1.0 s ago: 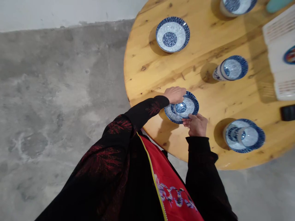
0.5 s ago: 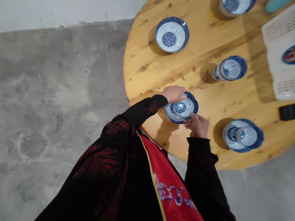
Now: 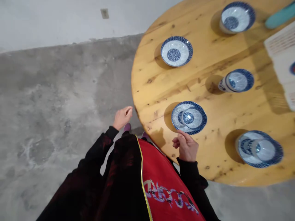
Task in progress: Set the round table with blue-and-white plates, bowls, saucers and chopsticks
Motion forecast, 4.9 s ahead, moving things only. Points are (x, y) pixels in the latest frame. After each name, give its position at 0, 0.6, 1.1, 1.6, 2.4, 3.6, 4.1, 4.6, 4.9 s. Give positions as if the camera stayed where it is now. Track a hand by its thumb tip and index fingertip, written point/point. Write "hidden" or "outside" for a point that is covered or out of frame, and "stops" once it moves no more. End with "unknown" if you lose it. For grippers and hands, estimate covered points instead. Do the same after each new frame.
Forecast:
small blue-and-white bowl: (239, 80) (239, 80) (239, 80) (239, 80) (239, 80) (239, 80) (233, 78) (242, 73) (209, 44)
left hand: (131, 111)/(133, 111) (101, 118)/(104, 117) (106, 86)/(111, 87) (90, 67)/(95, 72) (106, 17)/(111, 29) (198, 19)/(194, 30) (209, 35)/(206, 43) (216, 33)/(211, 41) (217, 25)/(211, 38)
right hand: (178, 133)/(177, 131) (130, 116)/(129, 115) (122, 101)/(121, 102) (115, 73)/(113, 75) (115, 41)/(116, 44) unknown

